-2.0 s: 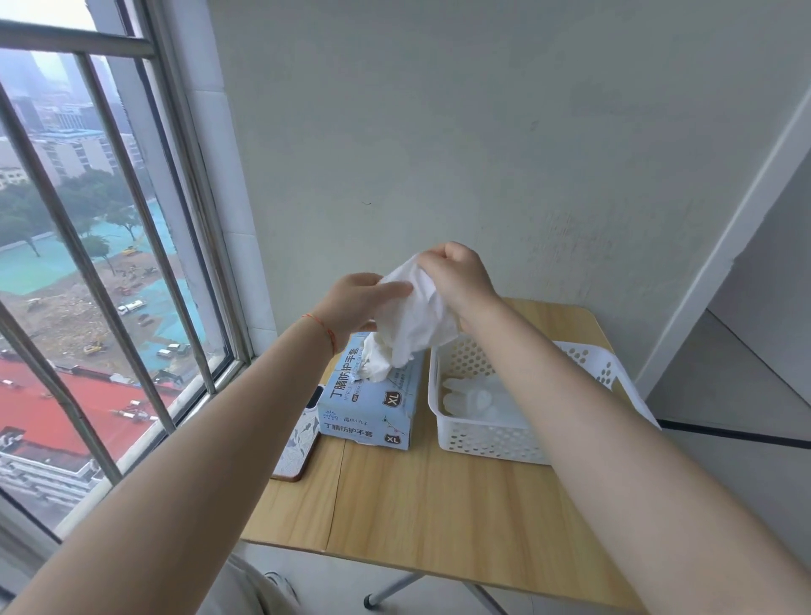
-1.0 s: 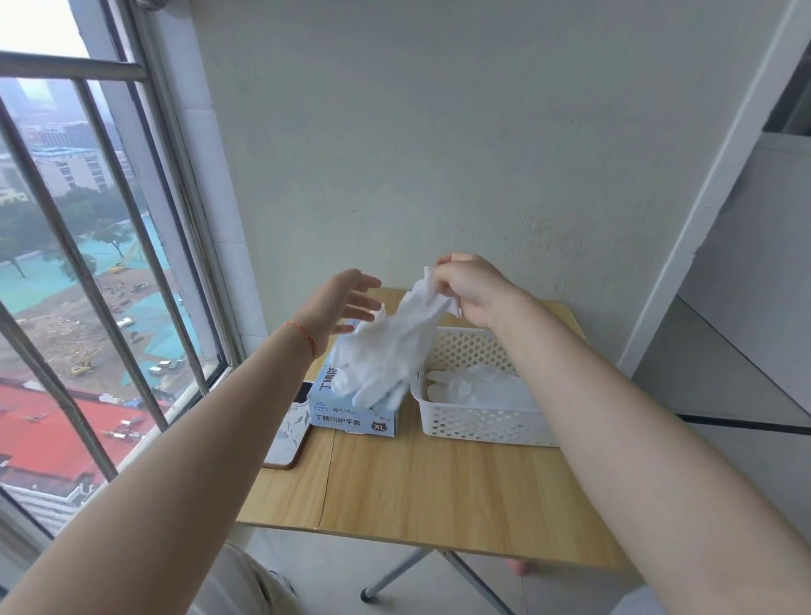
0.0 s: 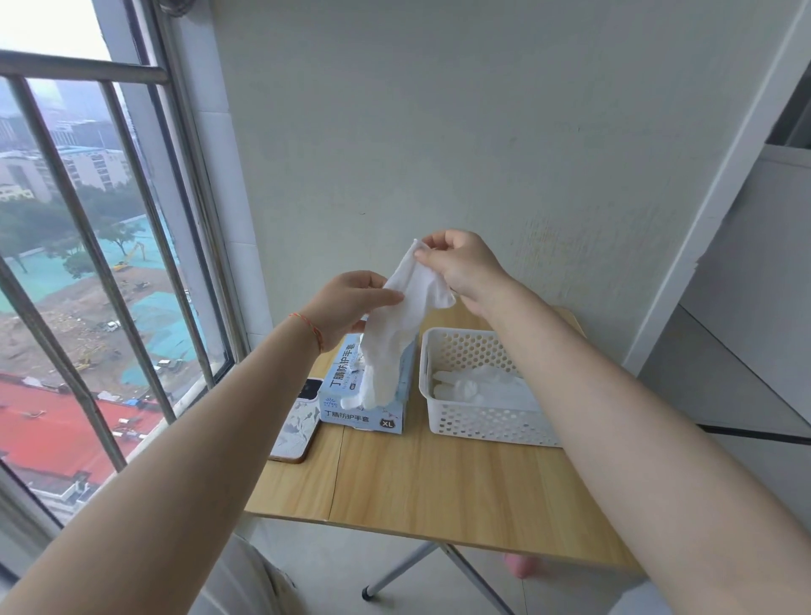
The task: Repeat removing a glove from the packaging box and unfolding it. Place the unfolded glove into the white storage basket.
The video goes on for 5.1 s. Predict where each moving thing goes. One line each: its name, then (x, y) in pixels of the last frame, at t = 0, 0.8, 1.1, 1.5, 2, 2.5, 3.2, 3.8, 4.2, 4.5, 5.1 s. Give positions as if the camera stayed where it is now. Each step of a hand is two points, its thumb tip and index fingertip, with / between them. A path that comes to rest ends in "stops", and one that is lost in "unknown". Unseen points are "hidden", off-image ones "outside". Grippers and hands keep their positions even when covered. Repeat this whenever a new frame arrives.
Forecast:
white disposable glove: (394, 322) (393, 331) (368, 328) (434, 349) (520, 372) (520, 378) (540, 383) (469, 379) stops
white disposable glove: hidden hidden hidden hidden (382, 331) (382, 331) (382, 331) (378, 334) (374, 335) (374, 335) (375, 308)
left hand: (401, 300)/(394, 299) (375, 300)/(383, 308) (362, 286)/(362, 293) (420, 331)/(428, 327) (482, 362)/(488, 344) (466, 343)/(475, 331) (498, 393)/(491, 376) (404, 309)/(403, 301) (359, 325)/(361, 324) (365, 302)/(362, 310) (366, 301)/(358, 307)
right hand: (417, 250)/(419, 249) (425, 261)/(434, 260) (420, 271)/(423, 266) (486, 329)/(483, 326) (552, 366)/(547, 362) (556, 371)/(549, 367) (573, 378)/(562, 364) (457, 326)/(453, 330) (398, 321)/(395, 323) (390, 301)/(380, 296) (390, 263)/(389, 271)

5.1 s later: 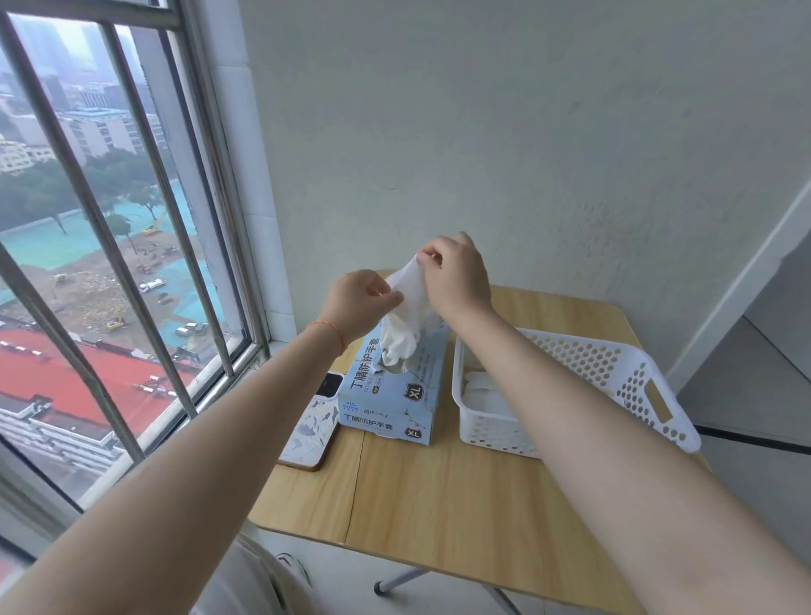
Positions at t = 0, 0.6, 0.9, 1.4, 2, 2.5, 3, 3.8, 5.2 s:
white disposable glove: (405, 302) (422, 307) (435, 325) (435, 354) (432, 368) (412, 375) (440, 363) (473, 355) (555, 397)
left hand: (395, 293)/(386, 300) (413, 259)/(413, 266) (431, 264)/(427, 275) (436, 312)/(430, 322) (426, 313)/(422, 318) (433, 292)/(447, 297) (428, 360)/(415, 370) (459, 313)/(444, 322) (526, 359)/(526, 361)
right hand: (426, 251)/(423, 260) (452, 252)/(444, 274) (466, 243)/(456, 282) (448, 286)/(460, 287) (443, 269)/(483, 282) (429, 306)/(431, 311) (451, 268)/(460, 281) (536, 333)/(526, 336) (616, 380)/(637, 340)

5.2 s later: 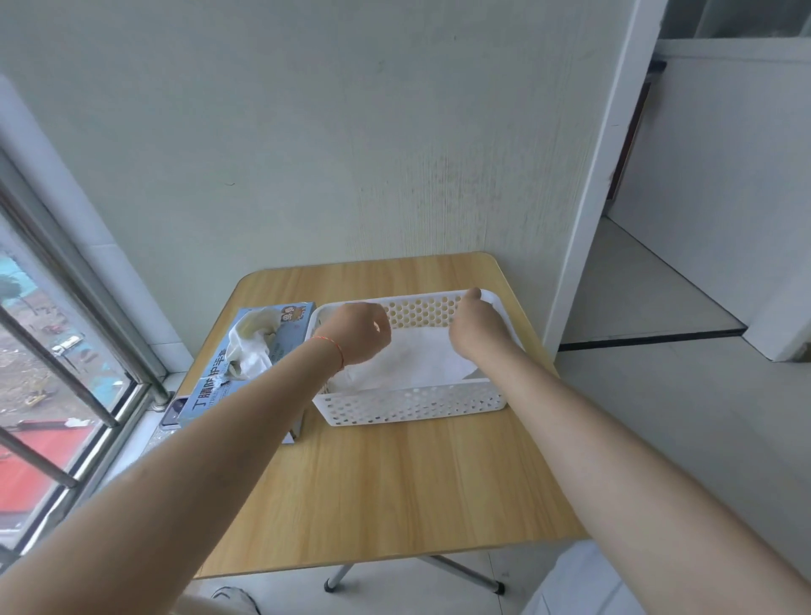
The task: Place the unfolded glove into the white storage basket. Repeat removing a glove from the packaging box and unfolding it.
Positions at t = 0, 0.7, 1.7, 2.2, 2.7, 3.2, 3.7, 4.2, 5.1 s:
white disposable glove: (412, 358) (343, 371) (343, 371) (343, 371) (343, 371) (343, 371) (343, 371) (343, 371) hidden
white disposable glove: (250, 347) hidden (225, 351) (205, 320) (195, 311) (178, 328) (192, 366) (194, 344) (393, 357)
left hand: (381, 328)/(385, 330) (316, 302)/(323, 308) (214, 319)/(221, 322) (199, 283)/(203, 309) (211, 252)/(208, 258) (191, 252)/(185, 252) (220, 324)/(226, 320) (228, 298)/(237, 301) (369, 320)/(378, 318)
right hand: (469, 325)/(483, 282) (426, 302)/(416, 279) (244, 308)/(244, 318) (240, 267)/(238, 272) (256, 288)/(266, 268) (243, 243)/(232, 286) (232, 270)/(240, 283) (301, 290)/(296, 292) (461, 329)/(465, 299)

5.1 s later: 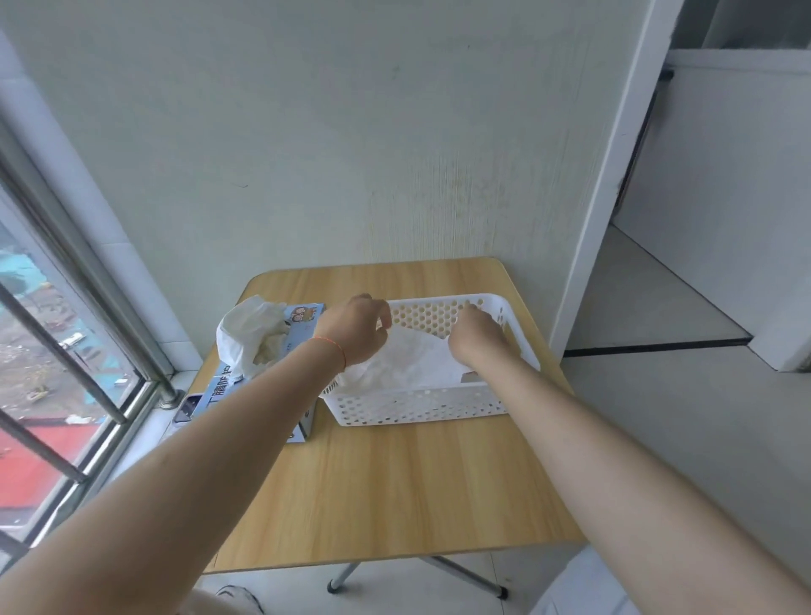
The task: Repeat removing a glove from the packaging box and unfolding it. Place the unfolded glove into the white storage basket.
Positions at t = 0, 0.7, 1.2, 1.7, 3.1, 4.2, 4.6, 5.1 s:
white disposable glove: (247, 330) (247, 330) (240, 336) (235, 335) (254, 351) (284, 355) (355, 350) (415, 360)
left hand: (379, 322)/(388, 321) (373, 353)/(371, 342) (217, 328)/(210, 327) (218, 292)/(211, 306) (256, 348)/(247, 346) (261, 329)/(269, 337) (340, 319)/(337, 322) (383, 333)/(391, 318)
right hand: (469, 333)/(473, 304) (453, 324)/(444, 312) (264, 309)/(263, 317) (250, 303)/(249, 305) (277, 319)/(276, 311) (338, 308)/(335, 317) (411, 311)/(419, 325) (477, 331)/(468, 331)

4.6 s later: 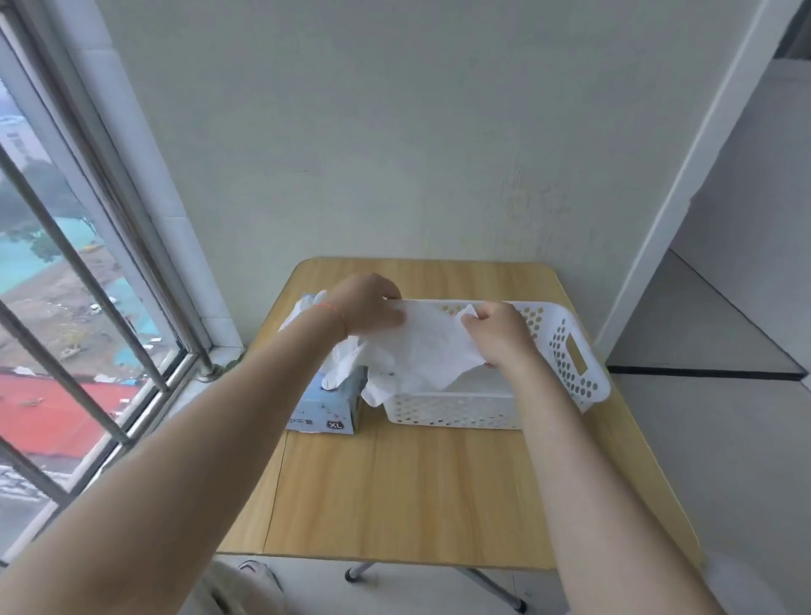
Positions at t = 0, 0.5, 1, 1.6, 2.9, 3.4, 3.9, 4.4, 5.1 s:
white disposable glove: (416, 349) (474, 364) (460, 368) (408, 383) stops
white disposable glove: (302, 312) (302, 312) (302, 312) hidden (310, 321) (321, 335) (326, 312) (332, 330) (296, 340)
left hand: (397, 314)/(394, 317) (438, 333)/(446, 318) (435, 406)/(435, 333) (347, 307)/(343, 289) (303, 291)/(303, 301) (327, 291)/(327, 291) (293, 288)/(292, 308) (327, 258)/(330, 274) (294, 287)/(313, 282)
right hand: (470, 313)/(480, 329) (536, 340)/(525, 339) (511, 331)/(508, 338) (409, 309)/(407, 311) (325, 263)/(339, 278) (345, 277)/(340, 277) (375, 270)/(374, 270) (315, 299)/(317, 275) (325, 275)/(322, 291)

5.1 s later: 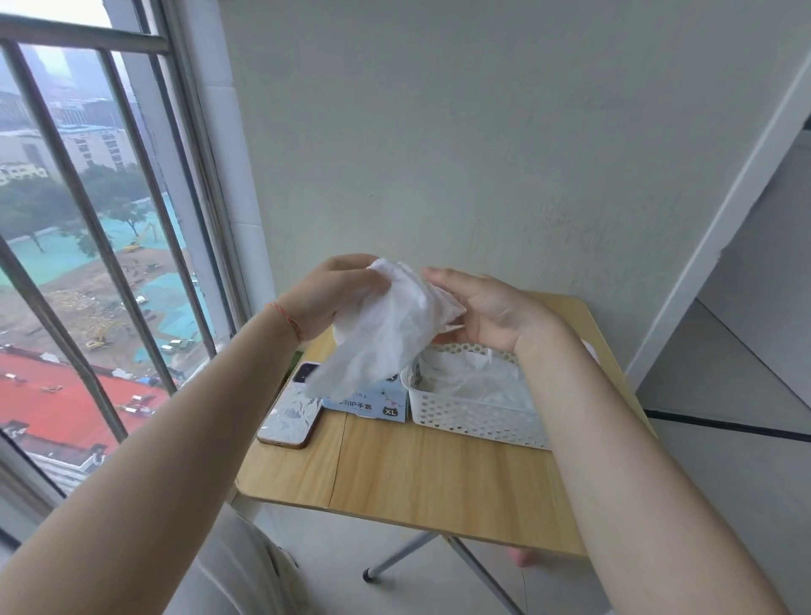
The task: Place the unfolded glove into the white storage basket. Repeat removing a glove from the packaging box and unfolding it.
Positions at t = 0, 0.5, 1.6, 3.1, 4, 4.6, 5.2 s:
white disposable glove: (387, 326) (381, 345) (499, 380) (440, 376) stops
left hand: (387, 284)/(399, 283) (375, 323)/(369, 331) (474, 379)/(478, 361) (360, 323)/(363, 323) (363, 338)/(366, 328) (389, 376)/(365, 321) (369, 327)/(366, 320)
right hand: (419, 276)/(410, 290) (412, 315)/(409, 318) (547, 376)/(533, 371) (399, 313)/(393, 318) (390, 324)/(378, 326) (377, 290)/(375, 296) (399, 300)/(390, 286)

